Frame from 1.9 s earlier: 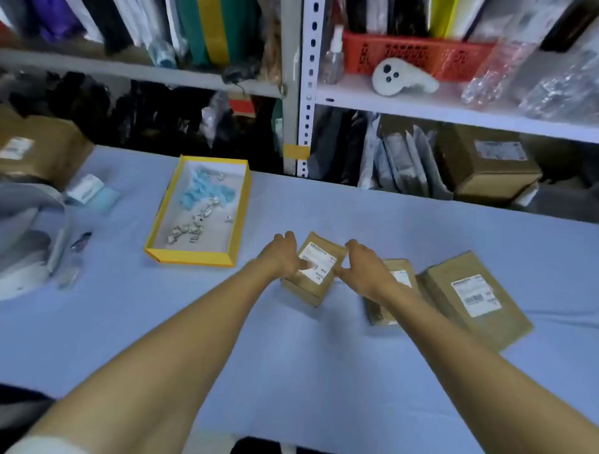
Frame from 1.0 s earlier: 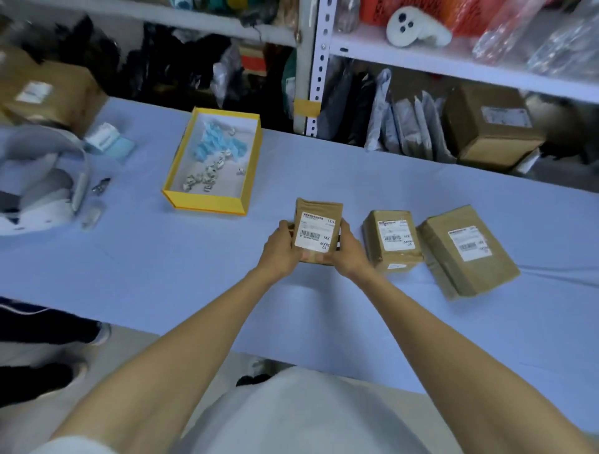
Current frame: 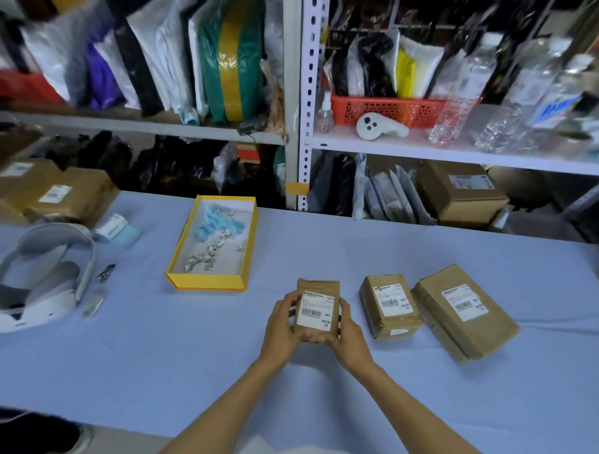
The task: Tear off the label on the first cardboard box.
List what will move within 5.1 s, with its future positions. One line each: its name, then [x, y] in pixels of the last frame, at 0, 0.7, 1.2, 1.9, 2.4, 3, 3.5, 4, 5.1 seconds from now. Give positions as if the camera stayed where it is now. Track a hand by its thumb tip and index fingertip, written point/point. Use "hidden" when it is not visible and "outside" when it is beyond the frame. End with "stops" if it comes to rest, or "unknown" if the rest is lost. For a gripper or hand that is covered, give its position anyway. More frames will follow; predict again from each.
left hand: [317, 332]/[306, 293] [317, 331]/[305, 294] [310, 337]/[308, 296] [311, 336]/[309, 299] [305, 304]/[304, 297] [305, 295]/[305, 298] stops
right hand: [315, 338]/[331, 298] [318, 343]/[332, 301] [319, 345]/[331, 302] [319, 345]/[330, 303] [321, 346]/[330, 302] [323, 341]/[331, 303] [319, 343]/[333, 298] [320, 338]/[344, 287] [320, 335]/[343, 285]

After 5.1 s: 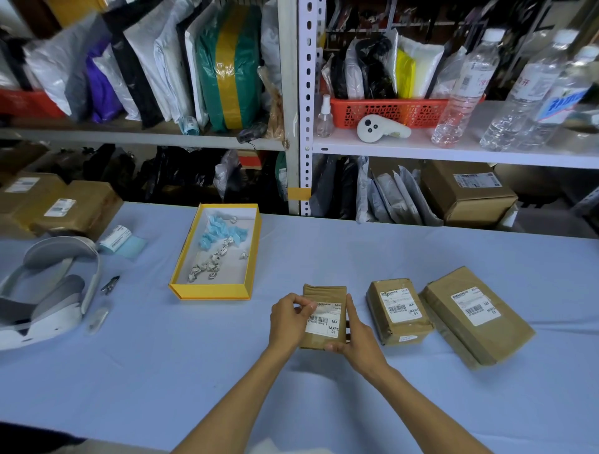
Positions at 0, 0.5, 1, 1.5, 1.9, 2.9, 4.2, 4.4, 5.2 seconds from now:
white shipping label: [324, 319] [327, 320] [325, 322] [329, 322] [327, 324] [325, 325] [296, 273] [296, 275] [295, 279]
left hand: [312, 302]/[310, 305] [315, 304]/[312, 308] [313, 305]/[309, 310] [317, 304]/[314, 309] [313, 306]/[309, 310] [313, 311]/[306, 318] [308, 332]/[293, 290] [310, 332]/[293, 289] [307, 320]/[293, 290]
right hand: [327, 344]/[348, 292] [326, 343]/[353, 287] [329, 350]/[351, 291] [332, 353]/[352, 291] [331, 353]/[351, 292] [332, 348]/[348, 292] [330, 320]/[341, 302] [333, 306]/[343, 298] [315, 331]/[337, 307]

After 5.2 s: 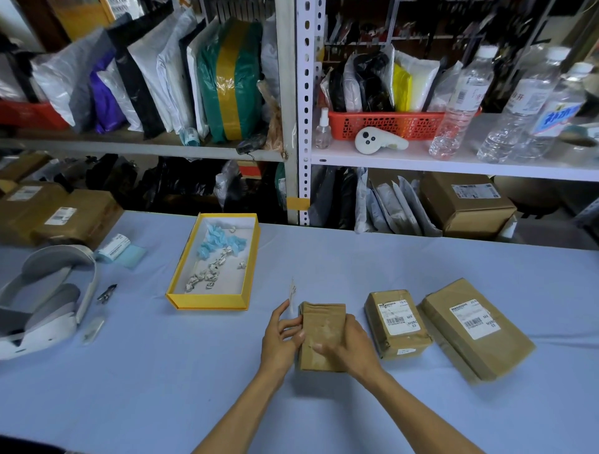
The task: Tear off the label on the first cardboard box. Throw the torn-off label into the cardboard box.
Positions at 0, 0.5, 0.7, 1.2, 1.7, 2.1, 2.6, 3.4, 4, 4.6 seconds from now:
small brown cardboard box: [322, 336] [313, 315] [314, 298] [309, 290] [310, 287] stops
white shipping label: [292, 290] [285, 273] [287, 256] [288, 247] [301, 272] [315, 297] [315, 314] [323, 323] [321, 324] [321, 318]
left hand: [304, 333]/[290, 302] [298, 317]/[283, 282] [299, 294]/[285, 263] [295, 281]/[283, 257] [297, 280]/[293, 261] [308, 300]/[302, 295] [309, 316]/[301, 315] [321, 323]/[319, 319] [324, 327]/[323, 323] [323, 319]/[314, 306]
right hand: [312, 344]/[334, 319] [319, 334]/[327, 305] [314, 309]/[326, 286] [313, 298]/[335, 266] [322, 304]/[334, 269] [321, 301]/[323, 284] [310, 330]/[318, 314] [331, 322]/[326, 314] [322, 323]/[321, 319] [331, 320]/[318, 311]

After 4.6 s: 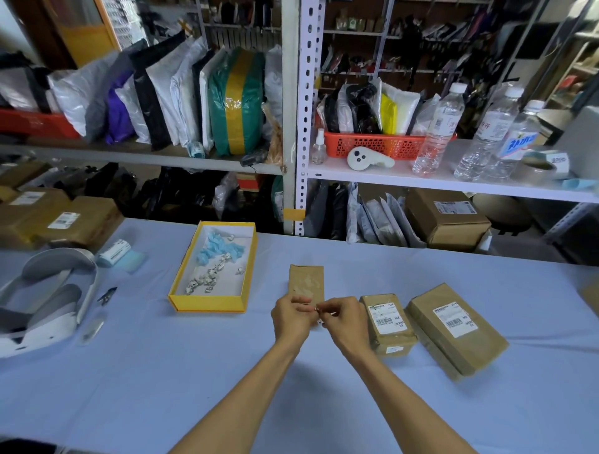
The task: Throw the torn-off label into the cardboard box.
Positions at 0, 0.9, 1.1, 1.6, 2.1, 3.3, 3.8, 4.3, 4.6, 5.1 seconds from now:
white shipping label: [317, 314] [322, 300] [325, 299] [341, 295] [404, 311] outside outside outside outside hidden
left hand: [320, 315]/[311, 303] [320, 298]/[321, 294] [322, 296]/[322, 291] [343, 300]/[338, 296] [408, 314]/[403, 312] outside outside outside outside outside
right hand: [326, 316]/[315, 308] [325, 305]/[320, 301] [324, 300]/[324, 302] [345, 300]/[345, 302] [413, 317]/[413, 314] outside outside outside outside outside

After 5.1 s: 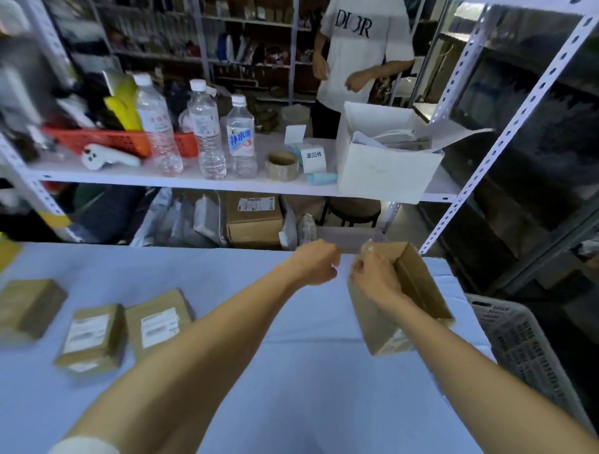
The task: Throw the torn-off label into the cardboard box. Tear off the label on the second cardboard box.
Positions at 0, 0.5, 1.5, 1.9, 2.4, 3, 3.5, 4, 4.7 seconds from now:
small taped cardboard box with two labels: [91, 338] [91, 338] [87, 342] [111, 337] [56, 379] [48, 383] [42, 388] [44, 389] [48, 386]
left hand: [331, 265]/[337, 258] [152, 317]/[161, 307] [9, 366]/[15, 358] [66, 351]/[61, 344] outside/[1, 371] outside outside outside outside
right hand: [360, 269]/[358, 269] [202, 303]/[209, 296] [63, 342]/[69, 335] [73, 352]/[110, 331] [3, 410]/[28, 384] outside/[35, 368] outside/[33, 359] outside/[38, 358] outside/[42, 355]

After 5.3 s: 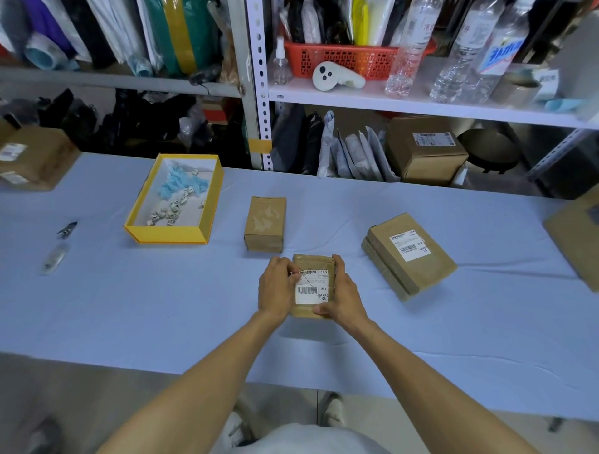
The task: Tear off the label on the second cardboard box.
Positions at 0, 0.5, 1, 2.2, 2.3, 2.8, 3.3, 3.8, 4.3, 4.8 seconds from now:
left hand: [296, 275]/[297, 275] [299, 278]/[300, 280] [302, 279]/[302, 281] [294, 290]/[292, 273] [294, 295]/[287, 269] [297, 310]/[292, 274] [290, 306]/[297, 268] [298, 284]/[300, 278] [299, 283]/[300, 277] [304, 281]/[302, 283]

